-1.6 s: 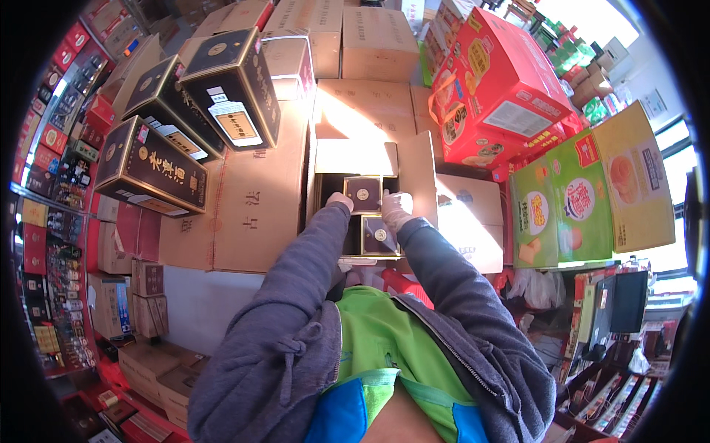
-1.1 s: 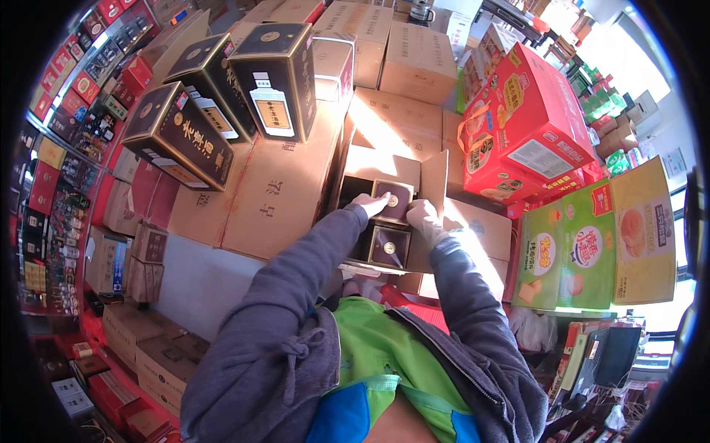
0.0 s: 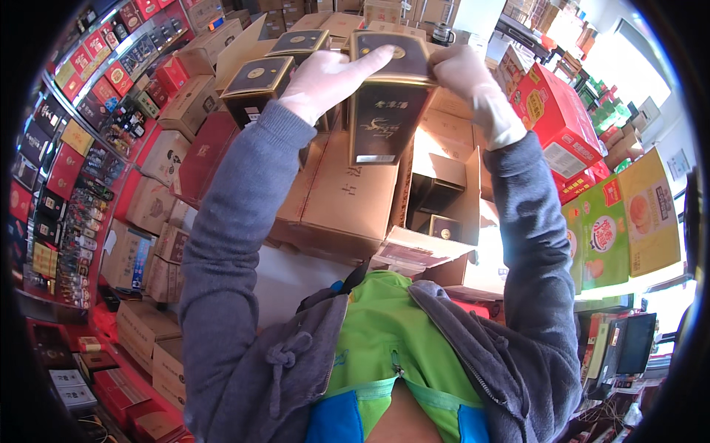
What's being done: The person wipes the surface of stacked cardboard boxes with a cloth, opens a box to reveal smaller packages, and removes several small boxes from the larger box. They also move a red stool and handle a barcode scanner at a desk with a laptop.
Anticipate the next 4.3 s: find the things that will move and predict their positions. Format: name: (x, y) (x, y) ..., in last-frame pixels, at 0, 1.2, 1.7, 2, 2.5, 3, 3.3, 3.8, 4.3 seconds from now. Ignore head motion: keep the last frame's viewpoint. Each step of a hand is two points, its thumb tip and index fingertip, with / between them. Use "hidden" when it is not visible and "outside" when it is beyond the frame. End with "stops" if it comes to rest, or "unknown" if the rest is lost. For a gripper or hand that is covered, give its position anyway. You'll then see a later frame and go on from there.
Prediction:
black and gold liquor box: (386, 97) (332, 106) stops
black and gold liquor box: (443, 229) (443, 229) (443, 229) (439, 237) (433, 228) (433, 228) (437, 222) (443, 173) (317, 139)
open cardboard carton: (437, 205) (437, 205) (435, 205) (434, 209) (434, 211) (438, 211) (439, 212) (441, 217) (390, 224)
left hand: (386, 59)/(355, 89) (373, 132)/(321, 87) (431, 233)/(436, 224) (415, 255)/(419, 260) (410, 265)/(414, 275) (413, 261)/(414, 263) (417, 266)/(420, 262) (423, 250)/(430, 246) (351, 239)/(331, 223)
right hand: (440, 67)/(428, 67) (429, 134)/(416, 120) (443, 224)/(435, 213) (440, 232)/(438, 220) (442, 249)/(440, 205) (440, 250)/(439, 202) (446, 240)/(444, 191) (477, 183)/(469, 101) (353, 137)/(318, 32)

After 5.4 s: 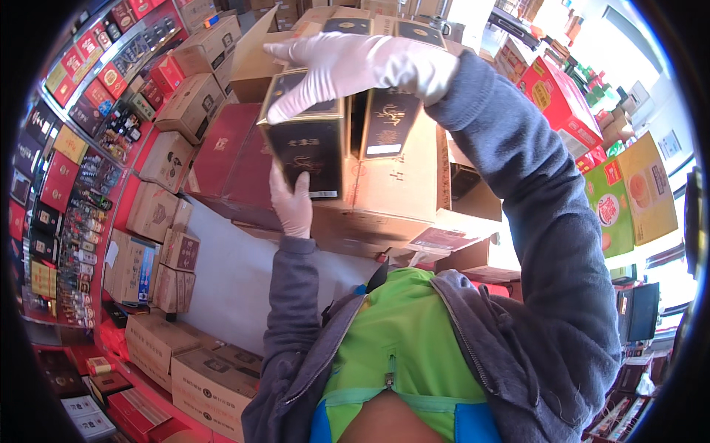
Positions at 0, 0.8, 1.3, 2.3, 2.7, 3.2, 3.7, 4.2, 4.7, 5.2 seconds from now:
black and gold liquor box: hidden hidden hidden (452, 175) (447, 178) (454, 180) (482, 155) (465, 133) (412, 155) (382, 146)
open cardboard carton: (466, 199) (468, 177) (458, 181) (460, 191) (459, 190) (458, 187) (469, 194) (477, 200) (467, 194) (466, 188)
left hand: (304, 174)/(277, 156) (471, 225)/(475, 215) (480, 240)/(480, 236) (483, 240)/(494, 219) (486, 237)/(492, 214) (483, 234)/(481, 222) (492, 231)/(491, 219) (459, 234)/(460, 221) (432, 227)/(435, 215) (438, 221)/(441, 207)
right hand: (276, 123)/(281, 44) (447, 180)/(443, 178) (438, 185)/(435, 184) (448, 167)/(449, 157) (458, 186)/(455, 152) (465, 182)/(459, 144) (497, 151)/(492, 90) (482, 112)/(458, 39) (423, 136)/(392, 52) (377, 137)/(364, 77)

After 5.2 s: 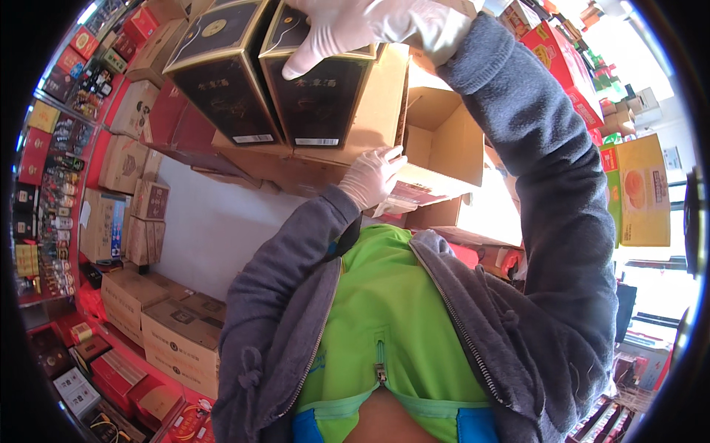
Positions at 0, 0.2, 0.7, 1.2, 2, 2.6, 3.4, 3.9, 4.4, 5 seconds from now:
teal cloth: hidden hidden hidden (468, 179) (512, 143) (390, 177) (399, 184) (449, 202) (450, 148) (399, 159)
open cardboard carton: (438, 144) (438, 144) (438, 144) (438, 144) (425, 141) (426, 148) (428, 149) (420, 148) (431, 139) (423, 136)
left hand: (395, 174)/(401, 158) (399, 173)/(406, 156) (394, 151)/(394, 125) (396, 168)/(398, 146) (392, 166)/(384, 178) (391, 198)/(393, 185) (378, 182)/(395, 179) (370, 183)/(382, 183) (402, 179)/(395, 194) (384, 156)/(379, 136)
right hand: (295, 71)/(297, 4) (291, 60)/outside (536, 87)/(545, 77) (453, 184)/(469, 179) (520, 143)/(512, 139) (393, 190)/(380, 176) (402, 207)/(395, 190) (454, 217)/(451, 208) (460, 152)/(454, 147) (400, 150)/(395, 155)

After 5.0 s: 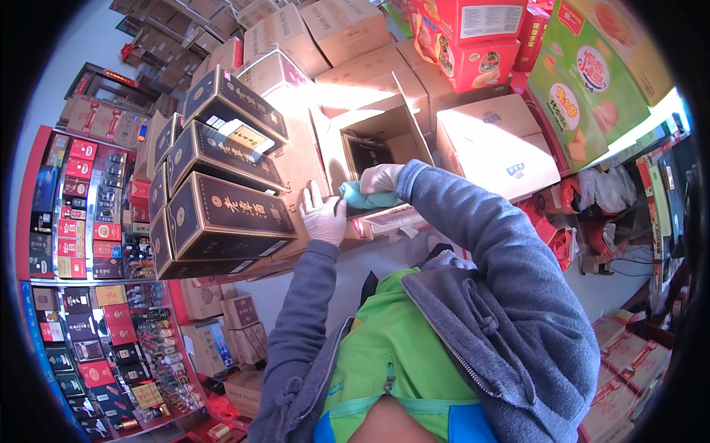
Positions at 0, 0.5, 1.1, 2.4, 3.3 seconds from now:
teal cloth: (368, 197) (357, 204) (341, 159) (368, 209) (440, 151)
open cardboard carton: (375, 161) (372, 159) (378, 162) (371, 156) (394, 161)
left hand: (349, 208)/(336, 193) (356, 225)/(330, 187) (362, 238)/(332, 192) (366, 232)/(333, 186) (372, 227)/(335, 181)
right hand: (362, 190)/(364, 194) (355, 203)/(350, 202) (336, 143)/(334, 147) (359, 202)/(356, 202) (454, 168)/(445, 164)

